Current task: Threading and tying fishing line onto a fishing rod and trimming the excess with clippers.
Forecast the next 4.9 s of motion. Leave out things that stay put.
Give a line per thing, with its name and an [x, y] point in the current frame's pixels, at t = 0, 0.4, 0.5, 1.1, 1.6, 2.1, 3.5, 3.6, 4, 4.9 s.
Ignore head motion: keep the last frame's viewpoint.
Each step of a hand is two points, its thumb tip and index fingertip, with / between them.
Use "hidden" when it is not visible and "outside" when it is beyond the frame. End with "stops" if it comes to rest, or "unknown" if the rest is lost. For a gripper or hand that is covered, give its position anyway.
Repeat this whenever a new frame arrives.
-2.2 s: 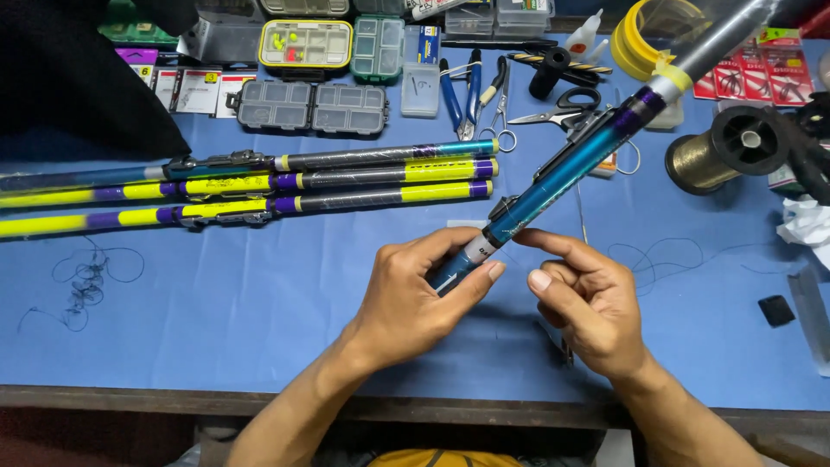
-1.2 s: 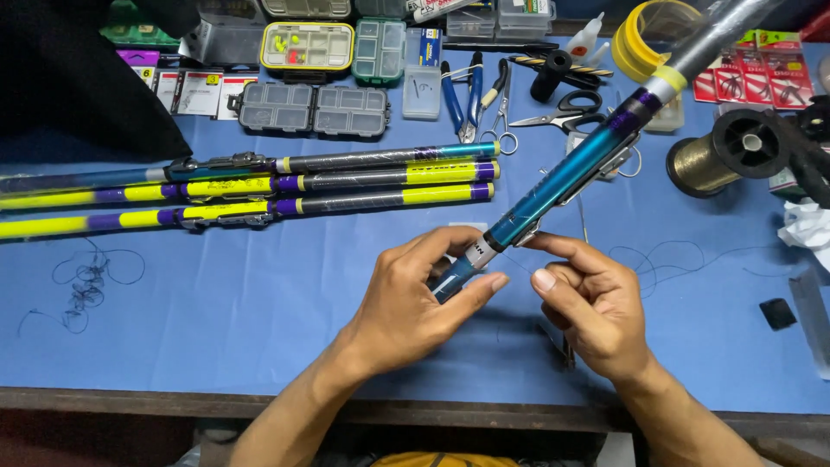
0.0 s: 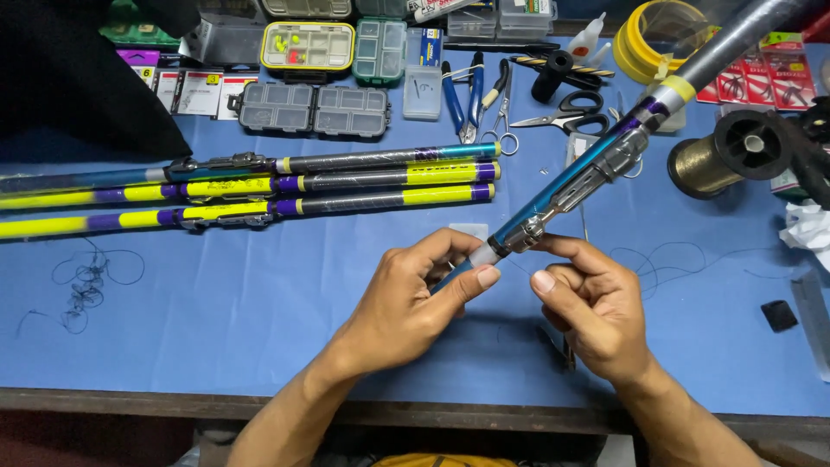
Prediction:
teal and grey fishing rod: [638, 123] [641, 132] [640, 134] [648, 148] [647, 154] [633, 132] [568, 232] [569, 233] [580, 241] [598, 216]
thin dark fishing line: [523, 269] [523, 270] [523, 272] [525, 278] [523, 284] [531, 281] [564, 276] [585, 264] [617, 261] [606, 268]
left hand: [491, 273]/[487, 263] [488, 265]/[501, 272] [490, 273]/[500, 277] [500, 283]/[511, 281] [517, 277]/[478, 316] [498, 267]/[462, 304] [459, 328]/[442, 345] [463, 329]/[441, 350] [477, 334]/[463, 339] [496, 312]/[482, 318]
right hand: [541, 277]/[526, 242] [539, 278]/[525, 243] [539, 279]/[524, 244] [538, 281]/[525, 244] [531, 288]/[513, 253] [550, 288]/[547, 310] [578, 269]/[594, 270] [602, 259]/[619, 261] [665, 221]/[673, 224] [819, 66]/[810, 89]

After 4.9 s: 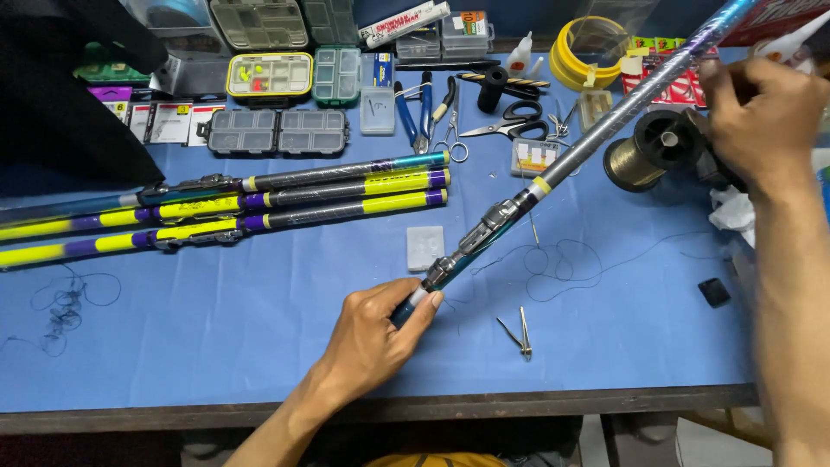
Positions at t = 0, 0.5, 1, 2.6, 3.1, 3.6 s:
teal and grey fishing rod: [519, 206] [478, 233] [480, 278] [552, 246] [503, 274] [488, 329]
thin dark fishing line: [558, 259] [586, 246] [567, 255] [529, 299] [598, 277] hidden
left hand: [436, 298]/[428, 307] [397, 328]/[385, 341] [390, 360]/[379, 374] [431, 342]/[412, 372] [404, 355]/[393, 379] [382, 393]/[355, 420]
right hand: [710, 66]/[707, 86] [774, 176]/[810, 205] [799, 17]/[769, 39] [539, 301]/[533, 309] [800, 239]/[784, 237] unknown

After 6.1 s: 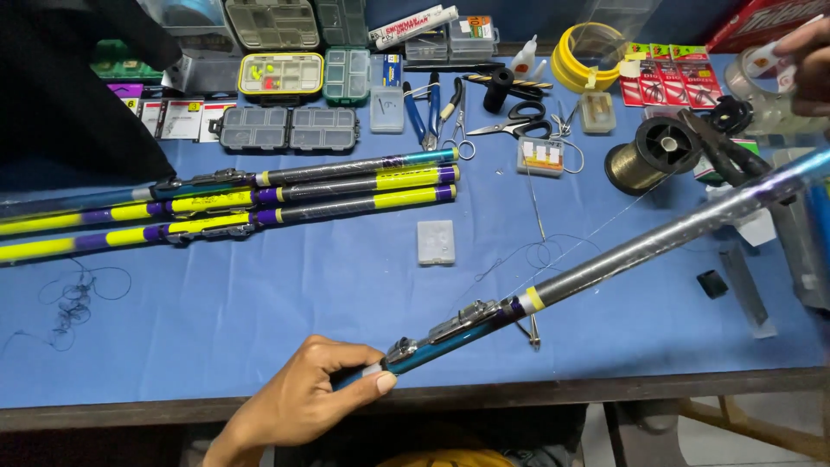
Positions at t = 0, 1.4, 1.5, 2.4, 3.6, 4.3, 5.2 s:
teal and grey fishing rod: [506, 311] [571, 195] [571, 197] [613, 231] [635, 129] [597, 74] [522, 80]
thin dark fishing line: [571, 249] [546, 268] [546, 268] [546, 268] [546, 268] [546, 268] [500, 238]
left hand: [393, 375]/[371, 402] [448, 304]/[460, 340] [450, 306]/[460, 344] [468, 331]/[478, 367] [491, 263]/[483, 297] [476, 218]/[467, 260] [436, 211]/[442, 246]
right hand: [817, 46]/[777, 48] [547, 232]/[535, 227] [548, 233]/[536, 224] [559, 273]/[540, 243] [589, 246]/[504, 199] [567, 224]/[461, 205] [519, 233]/[511, 248]

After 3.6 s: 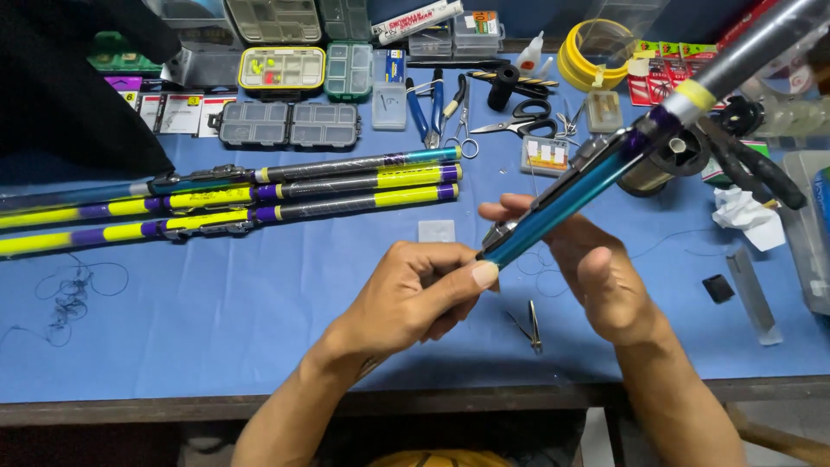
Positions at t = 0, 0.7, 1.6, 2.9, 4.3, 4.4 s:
teal and grey fishing rod: [646, 135] [607, 76] [528, 81] [502, 71] [530, 65] [532, 62]
thin dark fishing line: [542, 270] [542, 270] [501, 241] [514, 253] [501, 251] [500, 250]
left hand: [493, 272]/[484, 306] [477, 224]/[468, 267] [437, 215]/[442, 252] [421, 212]/[441, 241] [436, 240]/[427, 230] [435, 238]/[431, 226]
right hand: [596, 258]/[507, 204] [573, 232]/[463, 209] [522, 239]/[514, 254] [542, 270]/[543, 274] [525, 261]/[524, 268] [522, 260]/[521, 266]

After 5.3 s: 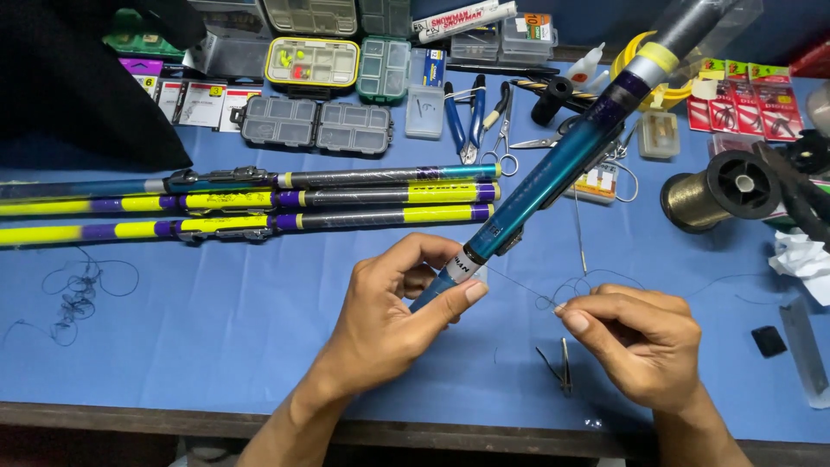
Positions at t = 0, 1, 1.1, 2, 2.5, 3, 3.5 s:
teal and grey fishing rod: [620, 101] [644, 131] [642, 129] [642, 133] [647, 145] [652, 152] [643, 149]
left hand: [482, 289]/[465, 264] [490, 304]/[480, 289] [487, 303]/[486, 286] [499, 309]/[491, 286] [500, 313]/[498, 305] [483, 281]/[490, 321] [492, 286]/[509, 318]

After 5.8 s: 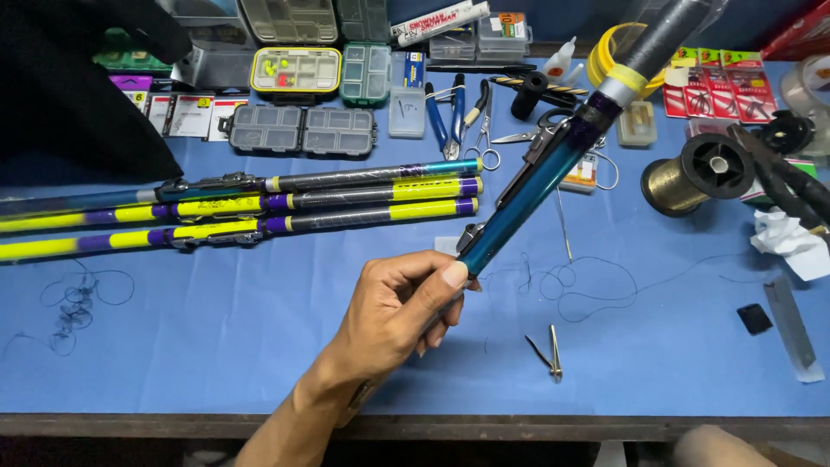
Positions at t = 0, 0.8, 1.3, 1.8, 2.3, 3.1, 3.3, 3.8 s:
teal and grey fishing rod: [594, 117] [586, 129] [585, 135] [585, 131] [598, 132] [602, 131] [614, 138] [612, 135]
thin dark fishing line: [571, 279] [571, 279] [615, 280] [605, 272] [570, 266] [555, 269] [595, 272] [615, 277]
left hand: [457, 266]/[469, 299] [481, 259]/[491, 281] [486, 259]/[490, 288] [482, 258]/[485, 286] [480, 265]/[480, 302] [478, 271]/[484, 297] [486, 278]/[474, 321] [492, 281]/[498, 301]
right hand: outside [528, 273]/[492, 264] [508, 274]/[497, 272] [518, 294]/[512, 305] [500, 316]/[489, 317] [515, 322]/[482, 311] [563, 263]/[469, 254] [544, 263]/[537, 276]

